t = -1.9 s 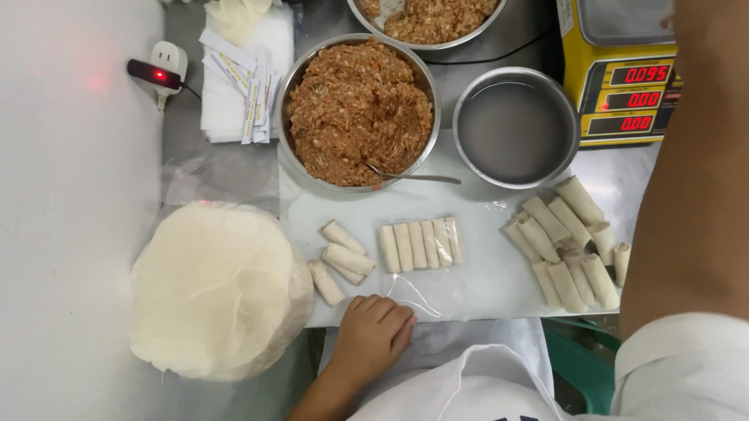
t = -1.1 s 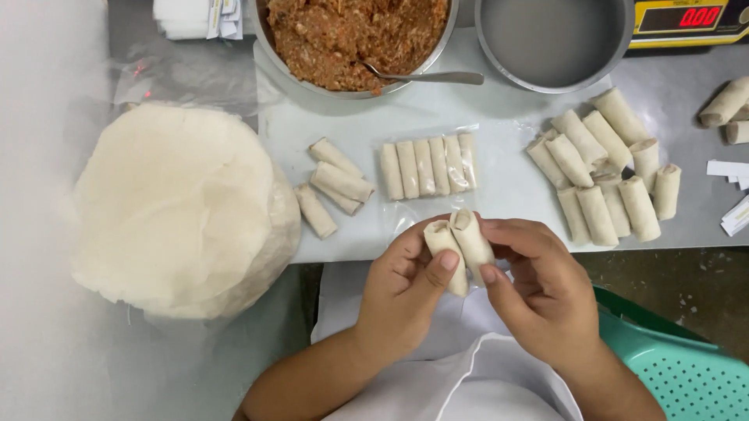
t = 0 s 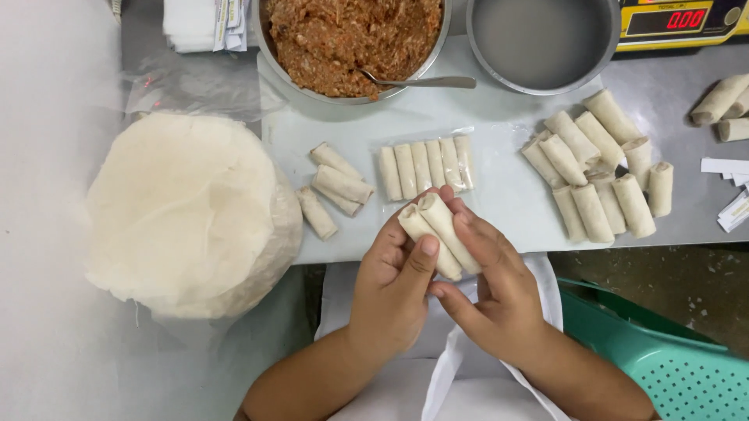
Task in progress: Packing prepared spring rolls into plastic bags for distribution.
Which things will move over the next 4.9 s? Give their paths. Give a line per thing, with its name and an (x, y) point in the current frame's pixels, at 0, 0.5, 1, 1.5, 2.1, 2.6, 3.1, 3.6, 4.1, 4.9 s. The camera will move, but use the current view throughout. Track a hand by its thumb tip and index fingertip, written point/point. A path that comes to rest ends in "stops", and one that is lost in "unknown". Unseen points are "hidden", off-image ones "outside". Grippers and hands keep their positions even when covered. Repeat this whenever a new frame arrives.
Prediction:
pair of spring rolls: (440, 236) (410, 237) (292, 290) (301, 264) (323, 266) (318, 272) (308, 278) (325, 265) (340, 271) (364, 271)
spring roll: (344, 184) (344, 184) (335, 183) (338, 194) (334, 239) (328, 252) (325, 258) (342, 246) (360, 254) (386, 254)
spring roll: (336, 161) (336, 161) (336, 161) (336, 161) (336, 161) (336, 161) (329, 159) (357, 230) (377, 238) (401, 239)
left hand: (428, 239)/(435, 195) (397, 241)/(408, 197) (288, 272)/(300, 244) (304, 247)/(305, 217) (330, 249)/(325, 210) (327, 254)/(324, 217) (315, 260)/(318, 228) (342, 243)/(346, 220) (358, 248)/(362, 226) (381, 251)/(382, 230)
right hand: (434, 281)/(457, 218) (413, 267)/(425, 219) (354, 221)/(341, 189) (347, 210)/(337, 187) (353, 256)/(334, 224) (359, 260)/(329, 239) (339, 179)/(340, 149) (368, 234)/(355, 206) (392, 243)/(378, 209) (423, 267)/(408, 216)

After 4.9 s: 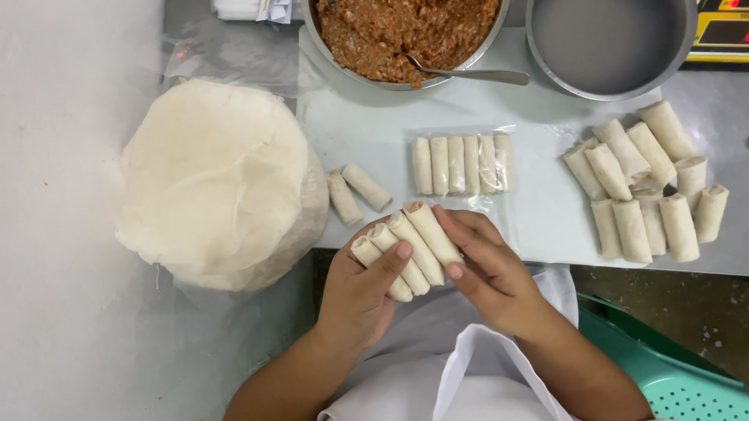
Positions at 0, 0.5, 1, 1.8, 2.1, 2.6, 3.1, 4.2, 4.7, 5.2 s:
pair of spring rolls: (391, 262) (400, 265) (402, 266) (431, 251) (489, 248) (514, 303) (537, 303) (466, 301) (443, 259) (443, 228)
spring roll: (417, 248) (427, 251) (431, 252) (462, 236) (512, 233) (528, 287) (551, 286) (491, 295) (472, 260) (469, 229)
spring roll: (434, 235) (444, 238) (449, 241) (472, 225) (520, 223) (534, 274) (558, 274) (500, 289) (482, 258) (481, 228)
clear plastic bag: (466, 195) (466, 195) (466, 195) (466, 195) (466, 195) (466, 195) (466, 200) (471, 208) (476, 209) (471, 201)
left hand: (411, 244)/(414, 223) (420, 251)/(423, 220) (426, 249)/(435, 230) (451, 239)/(450, 190) (451, 257)/(434, 200) (425, 268)/(445, 278) (419, 265)/(441, 276) (437, 270)/(439, 279) (446, 281)/(441, 296) (443, 283)/(442, 298)
right hand: (453, 265)/(443, 211) (457, 270)/(454, 217) (462, 275)/(459, 221) (438, 285)/(480, 201) (508, 284)/(511, 203) (544, 337)/(524, 258) (565, 336)/(547, 258) (476, 335)/(500, 268) (454, 290)/(491, 241) (449, 257)/(489, 213)

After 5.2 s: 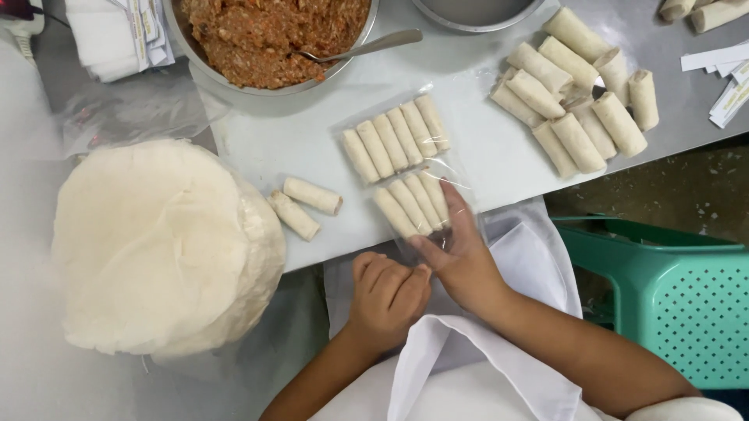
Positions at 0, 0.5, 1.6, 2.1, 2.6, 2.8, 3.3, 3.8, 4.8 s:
pair of spring rolls: (403, 209) (397, 201) (399, 205) (385, 198) stops
spring roll: (424, 202) (417, 192) (415, 191) (405, 189) stops
spring roll: (437, 196) (432, 189) (428, 181) (430, 183) (420, 186) stops
left hand: (415, 265)/(419, 280) (417, 266)/(417, 271) (421, 271)/(422, 278) (413, 265)/(416, 279) (408, 272)/(420, 282) (423, 274)/(423, 280) (421, 271)/(423, 284) (420, 285)/(422, 292) (406, 279)/(414, 286)
right hand: (414, 236)/(440, 179) (404, 236)/(440, 173) (420, 227)/(423, 182) (431, 249)/(426, 195) (455, 271)/(438, 238) (444, 257)/(438, 242) (441, 249)/(440, 240) (419, 262)/(407, 243) (438, 260)/(425, 252)

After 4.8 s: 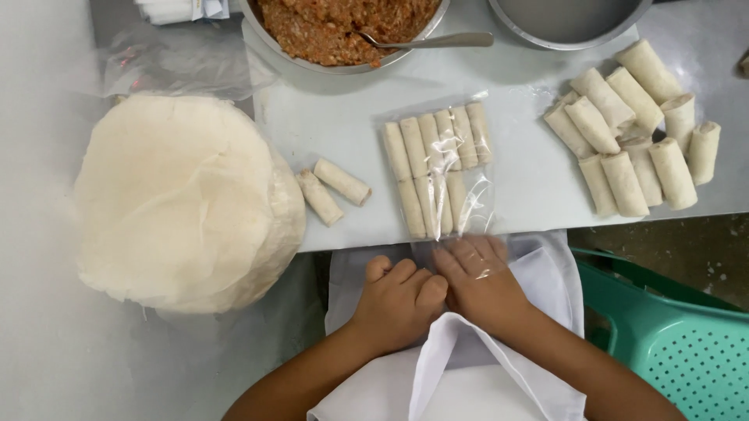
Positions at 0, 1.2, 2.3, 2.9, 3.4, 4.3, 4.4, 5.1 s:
spring roll: (342, 181) (390, 176) (464, 228) (461, 230) (460, 234) (454, 221) (454, 218) outside
spring roll: (320, 198) (340, 223) (440, 238) (440, 243) (438, 245) (442, 233) (444, 232) outside
left hand: (421, 285)/(428, 293) (328, 236)/(325, 196) (435, 244)/(433, 207) (434, 235)/(432, 200) (430, 237)/(430, 204) (433, 233)/(425, 199) (431, 234)/(422, 198) (367, 182)/(368, 172)
right hand: (452, 270)/(441, 260) (390, 197)/(400, 172) (479, 263)/(477, 198) (450, 287)/(475, 207) (459, 279)/(469, 210) (448, 262)/(465, 195) (450, 256)/(463, 193) (608, 16)/(646, 28)

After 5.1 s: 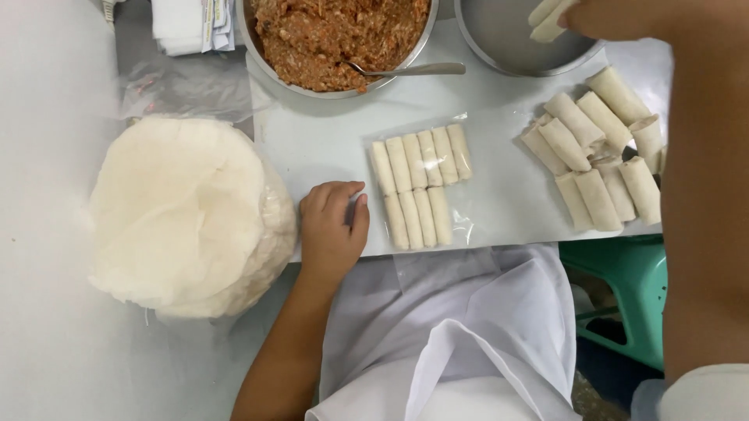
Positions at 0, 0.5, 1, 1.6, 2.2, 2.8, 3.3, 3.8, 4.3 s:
spring roll: (545, 11) (544, 2) (557, 70) (582, 191) (489, 285) (495, 260) (486, 252) (492, 249) (486, 221)
spring roll: (555, 22) (551, 15) (582, 13) (573, 199) (482, 299) (480, 262) (472, 253) (477, 251) (472, 223)
left hand: (362, 196)/(363, 186) (361, 198)/(364, 191) (362, 200)/(368, 193) (402, 249)/(406, 252) (436, 275)/(440, 289) (445, 254)/(451, 276) (477, 284)/(463, 265) (487, 286)/(464, 265) (474, 252)/(464, 248)
right hand: (581, 45)/(617, 56) (573, 16)/(608, 41) (601, 11)/(600, 24) (597, 229)/(592, 193) (485, 316)/(488, 289) (474, 292)/(498, 277) (475, 284)/(497, 275) (494, 260)/(496, 246) (495, 269)/(492, 272)

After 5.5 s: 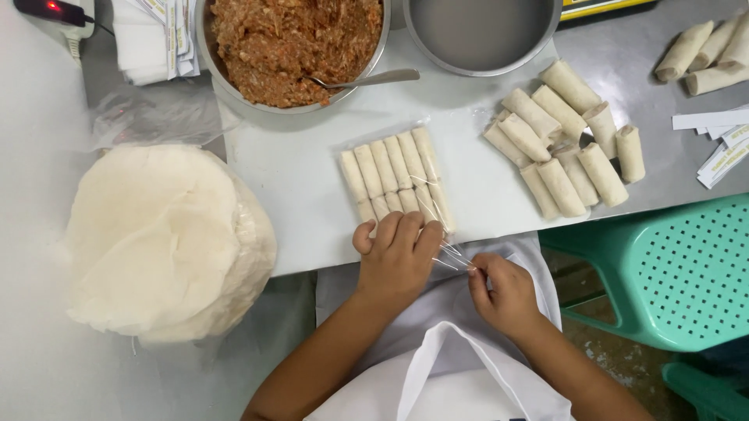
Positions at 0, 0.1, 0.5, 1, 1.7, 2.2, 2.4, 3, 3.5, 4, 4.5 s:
left hand: (424, 226)/(431, 233) (423, 227)/(432, 234) (426, 241)/(433, 245) (430, 227)/(436, 225) (394, 272)/(401, 281) (384, 282)/(395, 292) (386, 280)/(394, 285) (387, 283)/(399, 285) (391, 279)/(402, 286) (401, 280)/(406, 289) (401, 283)/(407, 292)
right hand: (473, 267)/(472, 268) (473, 267)/(472, 267) (473, 268)/(473, 267) (464, 248)/(457, 234) (440, 253)/(436, 242) (390, 239)/(398, 228) (407, 237)/(393, 223) (420, 241)/(404, 223) (415, 243)/(401, 222) (384, 250)/(386, 223) (388, 247)/(388, 228)

